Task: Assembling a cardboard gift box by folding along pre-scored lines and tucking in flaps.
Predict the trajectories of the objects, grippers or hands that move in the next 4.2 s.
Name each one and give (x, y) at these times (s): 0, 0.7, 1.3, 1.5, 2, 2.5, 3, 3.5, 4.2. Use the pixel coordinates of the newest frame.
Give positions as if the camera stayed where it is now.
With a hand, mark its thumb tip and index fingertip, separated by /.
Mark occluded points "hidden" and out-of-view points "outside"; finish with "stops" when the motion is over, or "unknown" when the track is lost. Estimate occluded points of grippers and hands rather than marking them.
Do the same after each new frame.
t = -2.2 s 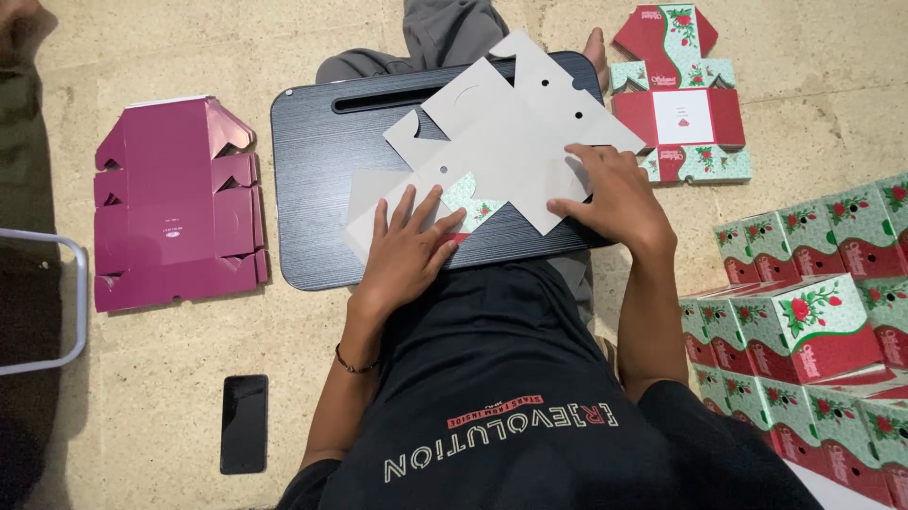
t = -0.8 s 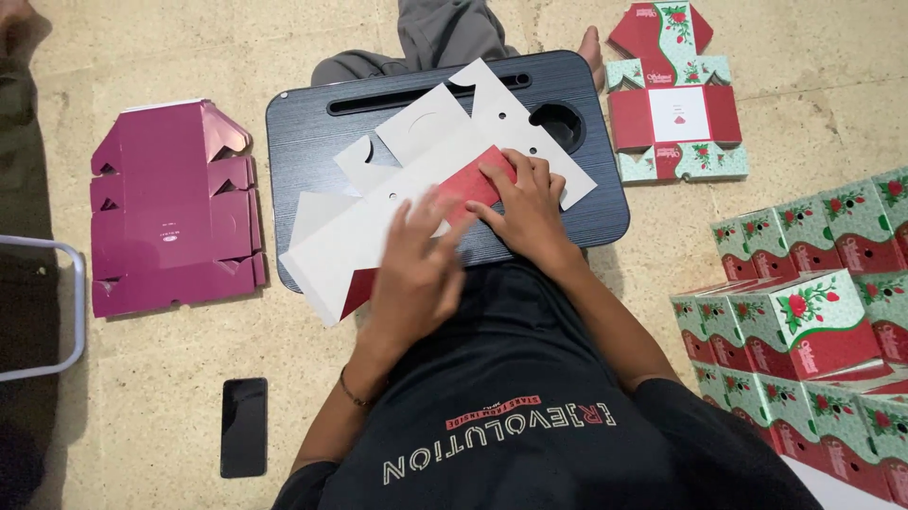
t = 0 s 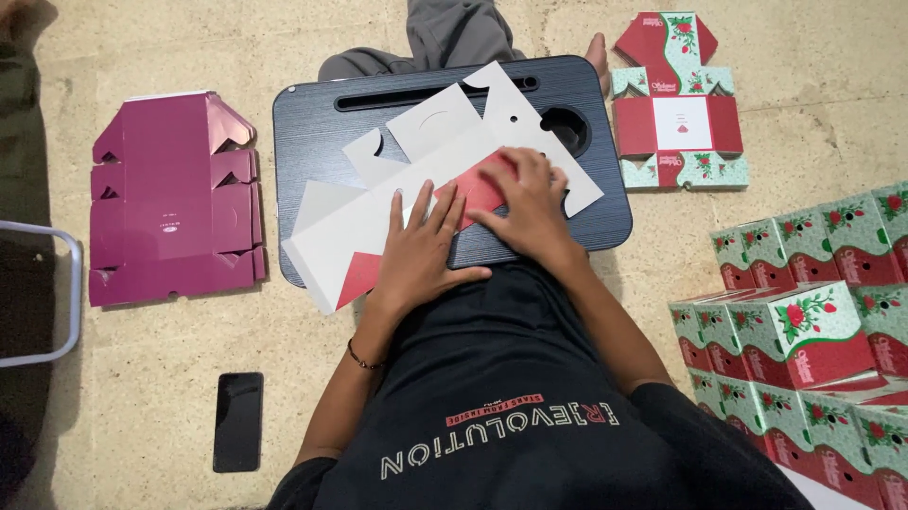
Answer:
red and mint floral cardboard gift box: (433, 177) (433, 176) (433, 178) (433, 177) (433, 177) (432, 177) (423, 177) (386, 218) (374, 220)
left hand: (494, 272)/(463, 195) (492, 271)/(463, 193) (492, 273)/(463, 195) (492, 273)/(463, 195) (493, 273)/(464, 196) (491, 266)/(469, 199) (462, 238)/(458, 202) (463, 232)/(455, 199) (471, 228)/(481, 197)
right hand: (470, 212)/(483, 172) (468, 217)/(484, 166) (469, 214)/(491, 161) (488, 200)/(516, 149) (469, 212)/(490, 163) (525, 192)/(554, 140) (573, 183)/(564, 171) (502, 189)/(503, 155) (491, 214)/(496, 156)

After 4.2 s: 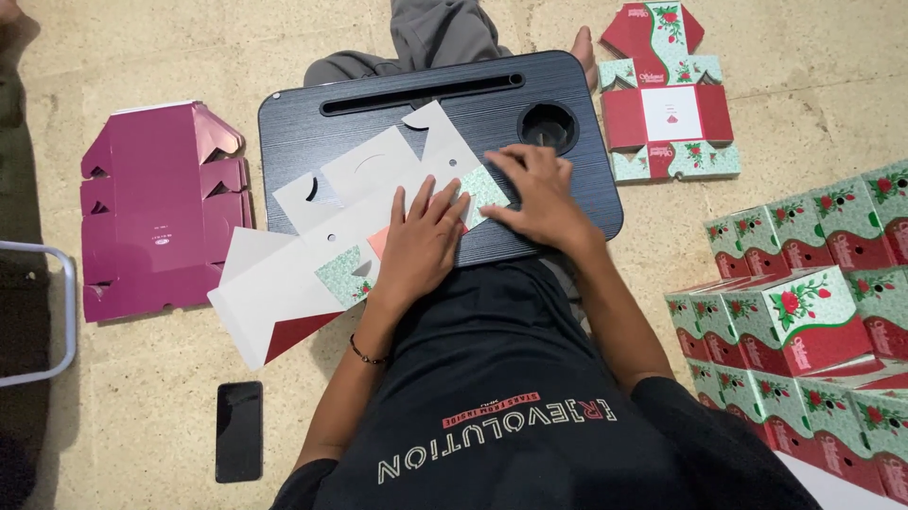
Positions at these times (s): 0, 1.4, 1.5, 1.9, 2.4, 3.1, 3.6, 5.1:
red and mint floral cardboard gift box: (365, 224) (362, 224) (362, 224) (361, 225) (363, 223) (386, 208) (405, 174) (419, 137)
left hand: (462, 228)/(471, 196) (464, 230)/(469, 196) (464, 231)/(469, 196) (464, 230)/(470, 196) (468, 230)/(468, 196) (484, 268)/(484, 252) (500, 259)/(492, 207) (466, 238)/(436, 183)
right hand: (482, 213)/(485, 154) (471, 221)/(473, 167) (464, 225)/(465, 172) (492, 203)/(497, 152) (472, 219)/(479, 163) (483, 196)/(500, 143) (516, 157)/(534, 149) (465, 210)/(483, 181)

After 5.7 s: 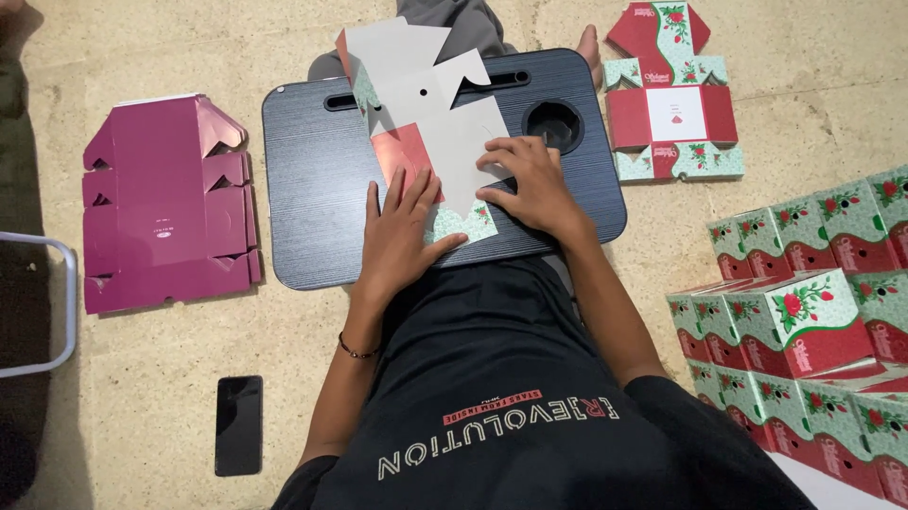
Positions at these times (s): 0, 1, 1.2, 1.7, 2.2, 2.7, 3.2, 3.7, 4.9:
red and mint floral cardboard gift box: (424, 135) (425, 134) (425, 134) (424, 133) (446, 137) (469, 150) stops
left hand: (469, 237)/(436, 180) (469, 237)/(436, 181) (468, 237)/(437, 181) (472, 235)/(438, 179) (439, 245)/(427, 191) (419, 202)/(425, 179) (433, 215)/(432, 190) (425, 212)/(433, 193) (425, 213)/(434, 192)
right hand: (476, 199)/(480, 168) (477, 210)/(478, 166) (473, 194)/(479, 166) (478, 181)/(499, 139) (503, 178)/(499, 151) (455, 215)/(458, 170) (476, 183)/(487, 148) (446, 223)/(460, 163) (449, 214)/(464, 155)

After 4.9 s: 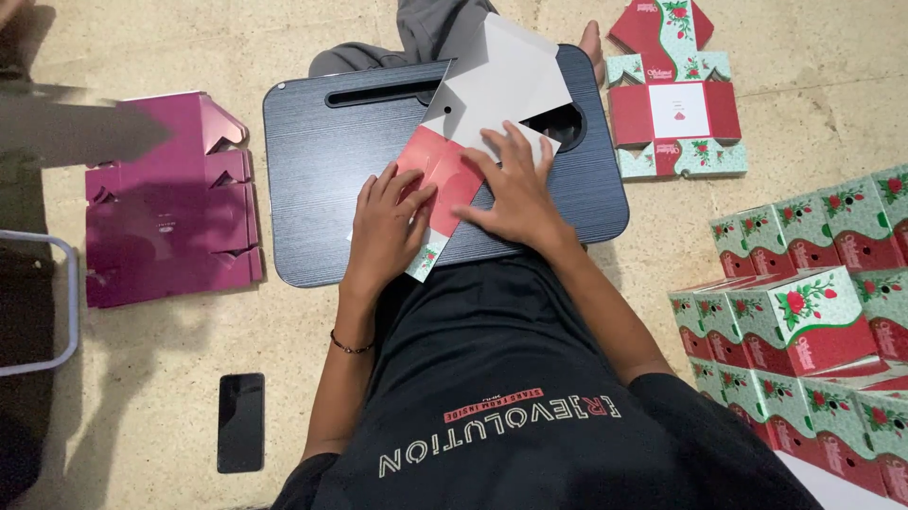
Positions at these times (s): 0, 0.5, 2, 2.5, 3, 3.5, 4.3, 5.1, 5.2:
red and mint floral cardboard gift box: (467, 144) (466, 143) (464, 169) (463, 176) stops
left hand: (426, 210)/(435, 190) (428, 211)/(435, 189) (439, 218)/(428, 177) (462, 224)/(454, 173) (476, 223)/(472, 181) stops
right hand: (451, 211)/(465, 152) (450, 217)/(478, 144) (494, 172)/(508, 140) (491, 188)/(507, 160) (503, 187)/(512, 146) (487, 198)/(501, 151) (491, 197)/(510, 140) (515, 186)/(537, 132) (513, 185)/(535, 134)

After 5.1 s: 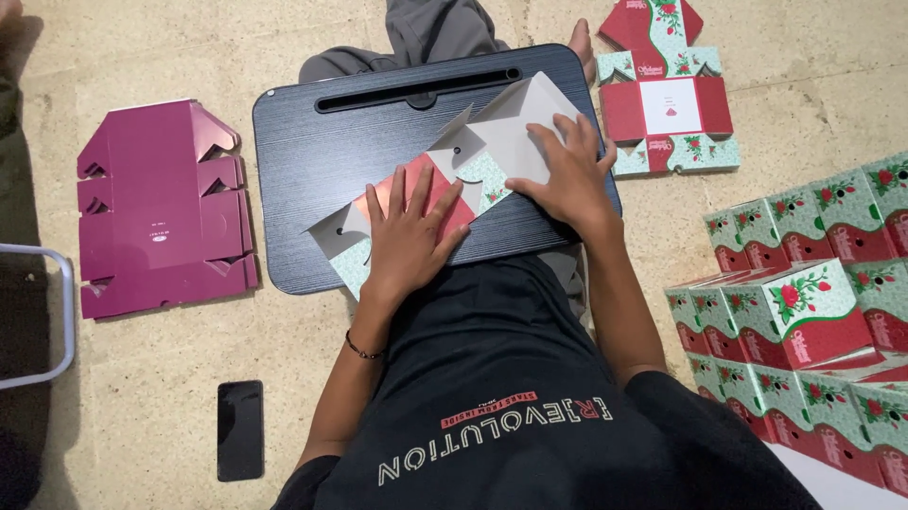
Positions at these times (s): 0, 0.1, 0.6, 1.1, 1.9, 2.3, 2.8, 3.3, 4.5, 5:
red and mint floral cardboard gift box: (454, 177) (454, 177) (454, 177) (443, 178) (395, 218) (380, 229) (380, 227) (379, 227) (378, 227) (380, 219)
left hand: (467, 225)/(460, 183) (467, 225)/(460, 183) (468, 225)/(460, 183) (453, 230)/(444, 190) (476, 253)/(487, 236) (488, 261)/(478, 207) (488, 261)/(463, 193) (490, 262)/(464, 192) (491, 262)/(469, 198) (478, 246)/(471, 201)
right hand: (507, 186)/(528, 132) (506, 185)/(526, 133) (498, 194)/(519, 134) (551, 185)/(552, 170) (487, 184)/(485, 163) (483, 188)/(485, 151) (469, 204)/(479, 145) (467, 205)/(476, 146) (477, 190)/(487, 141) (489, 182)/(496, 166)

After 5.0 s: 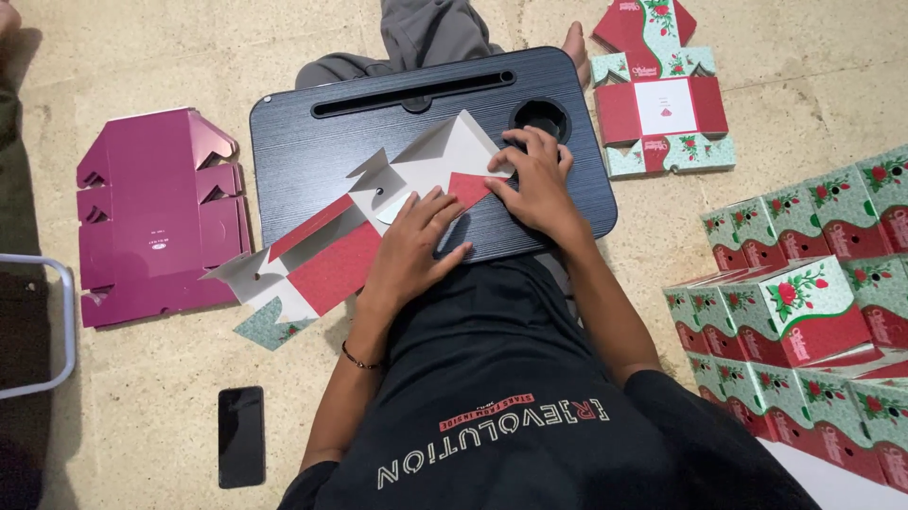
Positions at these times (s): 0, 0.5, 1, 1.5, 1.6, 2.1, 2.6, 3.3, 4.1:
red and mint floral cardboard gift box: (376, 222) (404, 192) (410, 176) (407, 174) (406, 176) (424, 180) (429, 173) (422, 152) (400, 150)
left hand: (474, 248)/(465, 204) (320, 220)/(315, 202) (337, 241)/(262, 186) (332, 243)/(325, 240) (349, 234)/(344, 231) (366, 217)/(365, 218) (388, 215)/(391, 216) (399, 217)/(402, 215) (356, 218)/(364, 205)
right hand: (484, 184)/(491, 169) (515, 175)/(526, 169) (443, 197)/(439, 154) (391, 213)/(388, 209) (389, 211)/(386, 209) (392, 209)/(391, 209) (445, 197)/(439, 159) (418, 189)/(421, 198) (454, 154)/(462, 145)

